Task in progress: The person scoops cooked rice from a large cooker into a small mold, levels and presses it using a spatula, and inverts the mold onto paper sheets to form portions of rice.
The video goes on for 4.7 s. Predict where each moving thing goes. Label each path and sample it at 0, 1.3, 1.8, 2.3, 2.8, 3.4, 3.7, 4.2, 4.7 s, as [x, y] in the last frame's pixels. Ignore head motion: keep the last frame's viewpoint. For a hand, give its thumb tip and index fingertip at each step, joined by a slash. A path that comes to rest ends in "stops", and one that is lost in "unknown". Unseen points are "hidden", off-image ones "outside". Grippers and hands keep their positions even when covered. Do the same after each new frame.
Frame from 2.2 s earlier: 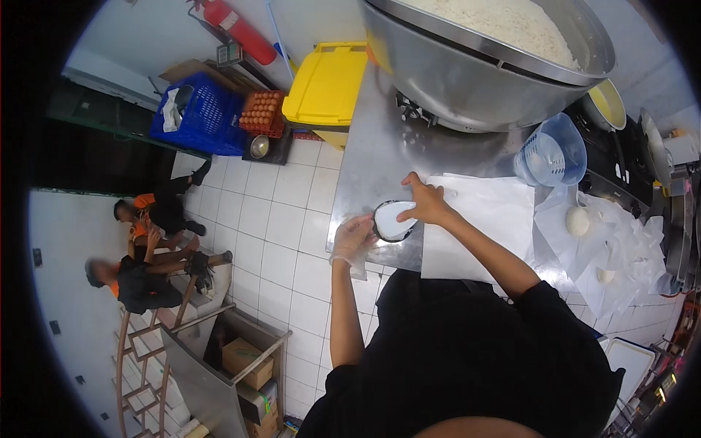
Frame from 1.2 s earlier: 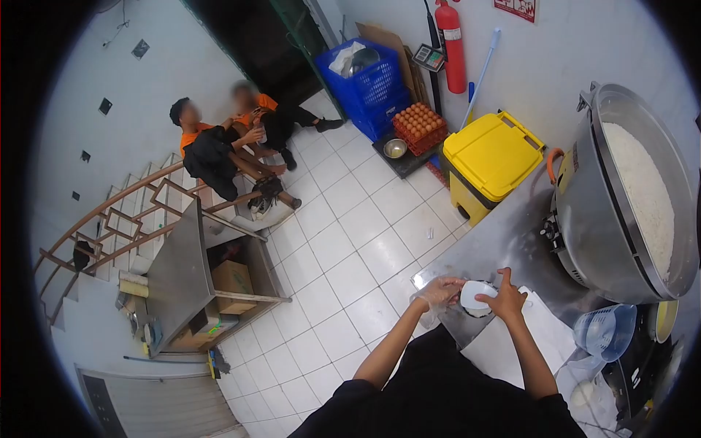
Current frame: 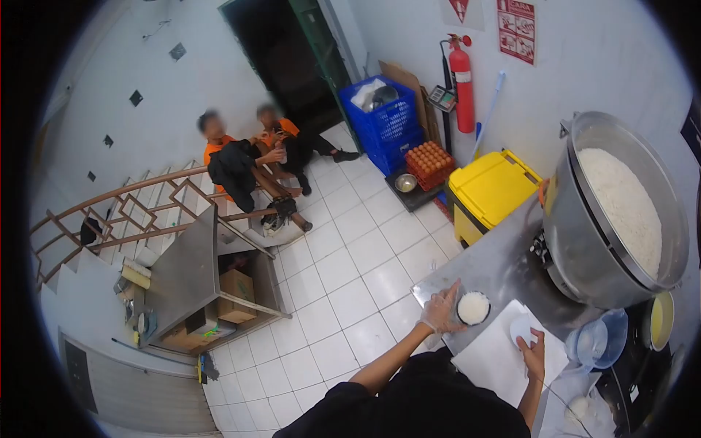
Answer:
small black rice mold: [473, 309] [528, 365] [522, 361] [525, 359] [523, 368] [519, 364] [536, 360] [528, 302] [534, 302]
white plastic rice spatula: [524, 333] [538, 369] [515, 363] [517, 363] [544, 384] [542, 384] [541, 385] [540, 357] [543, 362]
round rice portion: [473, 308] hidden hidden hidden hidden hidden hidden [517, 361] [517, 361]
left hand: [462, 327]/[455, 280] [506, 313]/[503, 286] [486, 305]/[491, 301] [504, 329]/[513, 318] [511, 381]/[533, 372] [505, 374]/[541, 355] [522, 376]/[559, 346] [522, 289]/[534, 293] [527, 289]/[539, 296]
right hand: [517, 341]/[531, 331] [520, 372]/[546, 363] [509, 375]/[536, 352] [509, 376]/[536, 354] [526, 386]/[554, 384] [526, 386]/[553, 384] [532, 390]/[544, 389] [537, 373]/[554, 359] [540, 374]/[551, 366]

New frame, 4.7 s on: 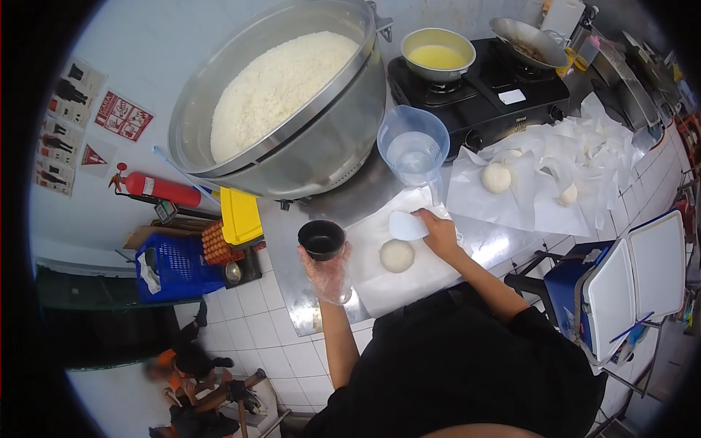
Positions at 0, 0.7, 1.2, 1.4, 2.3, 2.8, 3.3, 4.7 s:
small black rice mold: [322, 239] [321, 251] [339, 231] [371, 212] [383, 243] [548, 213] [537, 201] [479, 241]
white plastic rice spatula: [410, 226] [406, 217] [415, 229] [432, 211] [524, 235] [524, 250] [534, 229] [551, 232]
white paper sheet: [399, 255] [399, 256] [399, 260] [400, 259] [475, 245] [468, 247] [483, 242] [551, 204]
round rice portion: [396, 256] [396, 256] [396, 256] [399, 256] [485, 242] [483, 240] [502, 236] [555, 196]
left hand: [298, 251]/[318, 230] [299, 262]/[320, 240] [314, 232]/[339, 212] [354, 202]/[373, 201] [357, 224]/[404, 231] [558, 226]/[537, 216] [542, 212]/[531, 196] [488, 247]/[487, 223]
right hand: [424, 229]/[417, 218] [424, 218]/[415, 204] [426, 237]/[426, 223] [423, 233]/[426, 226] [521, 237]/[520, 225] [521, 250]/[527, 245] [539, 235]/[543, 228] [556, 215]/[553, 221]

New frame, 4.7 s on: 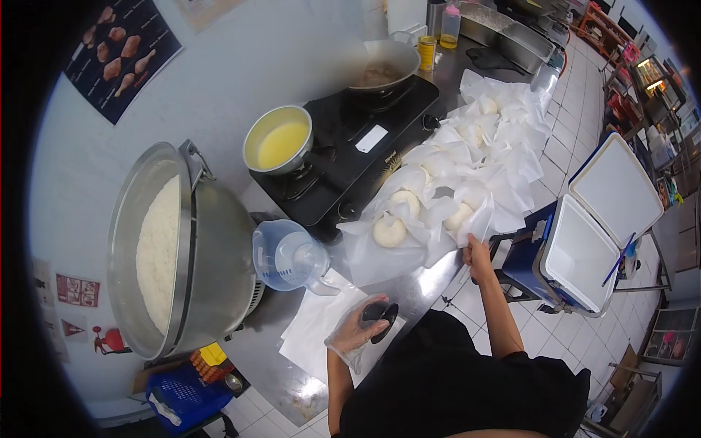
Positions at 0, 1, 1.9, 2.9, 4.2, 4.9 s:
small black rice mold: [379, 320] [138, 260] [177, 263] [109, 268] [108, 262] [110, 270]
white plastic rice spatula: [471, 252] [450, 188] [430, 164] [112, 249] [99, 265] [108, 252]
left hand: [388, 324]/[383, 296] [132, 266]/[128, 263] [181, 261]/[174, 270] [90, 254]/[107, 241] [88, 252]/[103, 237] [82, 265]/[100, 243]
right hand: [469, 233]/[468, 239] [446, 184]/[454, 175] [416, 163]/[426, 153] [113, 236]/[93, 219] [103, 255]/[86, 258] [109, 245]/[92, 213]

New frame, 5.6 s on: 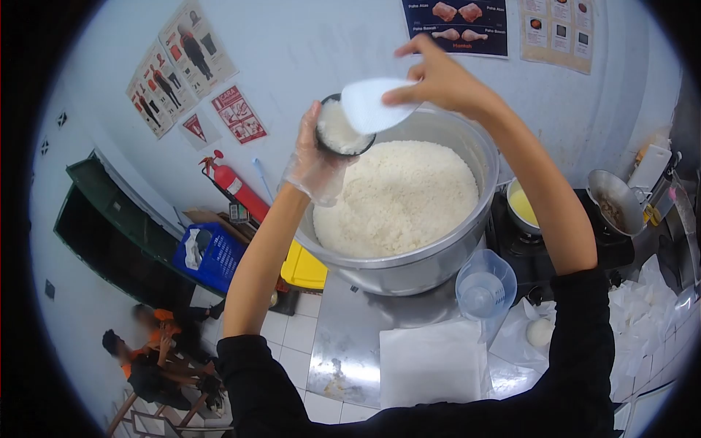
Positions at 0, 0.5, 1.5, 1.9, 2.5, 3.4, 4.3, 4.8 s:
small black rice mold: [345, 125] [322, 137] [433, 371] [426, 376] [420, 325] [406, 332] [391, 168] [399, 188]
white plastic rice spatula: [379, 103] [345, 118] [448, 353] [444, 364] [471, 354] [547, 323] [595, 294] [600, 294]
white paper sheet: [430, 365] [430, 365] [430, 365] [430, 365] [430, 374] [520, 340] stops
round rice portion: [342, 126] [320, 125] hidden hidden [427, 369] [518, 334] stops
left hand: [309, 101]/[347, 103] [286, 112]/[321, 109] [442, 382]/[429, 358] [438, 384]/[422, 363] [411, 318]/[418, 312] [391, 330]/[404, 323] [397, 177]/[379, 162] [399, 199]/[386, 184]
right hand: [386, 102]/[400, 56] [357, 118]/[385, 76] [466, 355]/[461, 340] [449, 369]/[454, 356] [450, 373]/[462, 355] [553, 334]/[555, 322] [590, 289]/[591, 290] [594, 288]/[595, 286]

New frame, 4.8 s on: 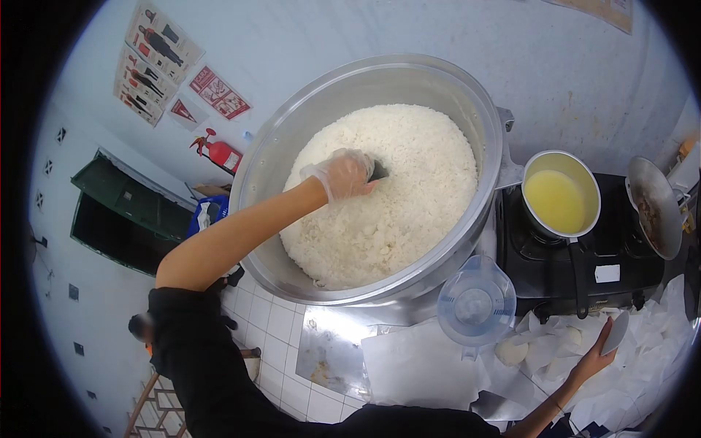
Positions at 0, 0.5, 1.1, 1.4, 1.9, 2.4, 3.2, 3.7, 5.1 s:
small black rice mold: [375, 171] [386, 221] [299, 184] [293, 195] [314, 197] [289, 149] [283, 137] [284, 140] [408, 354]
white plastic rice spatula: [614, 334] [631, 344] [347, 207] [319, 200] [303, 188] [307, 161] [253, 130] [305, 156] [525, 383]
round rice portion: hidden hidden [312, 180] [302, 192] [315, 198] [291, 143] [288, 138] [288, 137] [411, 348]
left hand: [374, 185]/[358, 166] [389, 218]/[374, 209] [260, 150]/[285, 166] [266, 165]/[284, 166] [285, 163]/[297, 162] [258, 137]/[273, 157] [243, 121]/[271, 144] [264, 166]/[256, 134] [388, 351]/[395, 344]
right hand: [610, 325]/[612, 320] [623, 338]/[630, 331] [373, 208]/[352, 109] [337, 192]/[309, 104] [323, 172]/[283, 106] [329, 172]/[340, 98] [284, 123]/[245, 98] [339, 144]/[318, 79] [498, 405]/[521, 384]

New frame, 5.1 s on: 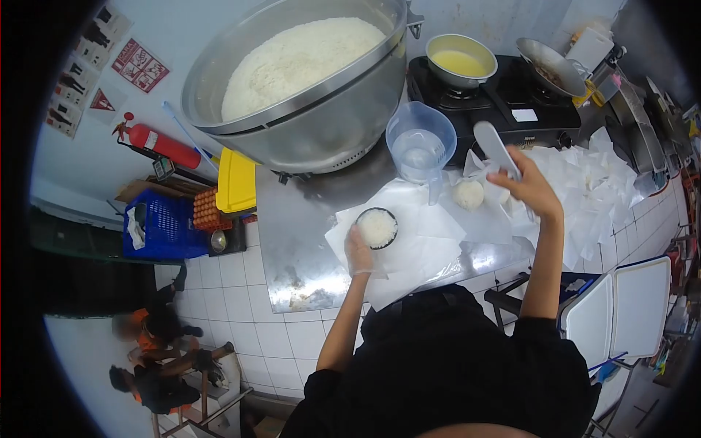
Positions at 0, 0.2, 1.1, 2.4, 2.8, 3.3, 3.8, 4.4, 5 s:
small black rice mold: [376, 228] [361, 246] [364, 251] [309, 254] [309, 255] [304, 257] [298, 257] [351, 205] [351, 202]
white plastic rice spatula: [496, 151] [501, 187] [374, 221] [422, 142] [419, 139] [378, 206] [376, 223] [409, 208] [526, 243]
white paper sheet: [396, 245] [396, 245] [396, 245] [396, 245] [396, 245] [372, 257] [368, 258] [374, 262] [486, 257]
round rice portion: [376, 228] [361, 245] hidden [363, 257] [363, 257] [363, 257] [363, 258] [366, 259] [485, 252]
left hand: [356, 228]/[359, 226] [338, 244]/[339, 240] [379, 261]/[356, 239] [290, 265]/[305, 248] [289, 266]/[305, 248] [285, 269]/[307, 247] [277, 270]/[304, 245] [336, 190]/[357, 196] [334, 185]/[363, 202]
right hand: [487, 179]/[494, 162] [495, 209]/[498, 194] [394, 218]/[384, 206] [422, 154]/[417, 147] [420, 150]/[410, 147] [392, 214]/[385, 202] [383, 230]/[380, 217] [389, 234]/[395, 221] [527, 250]/[529, 243]

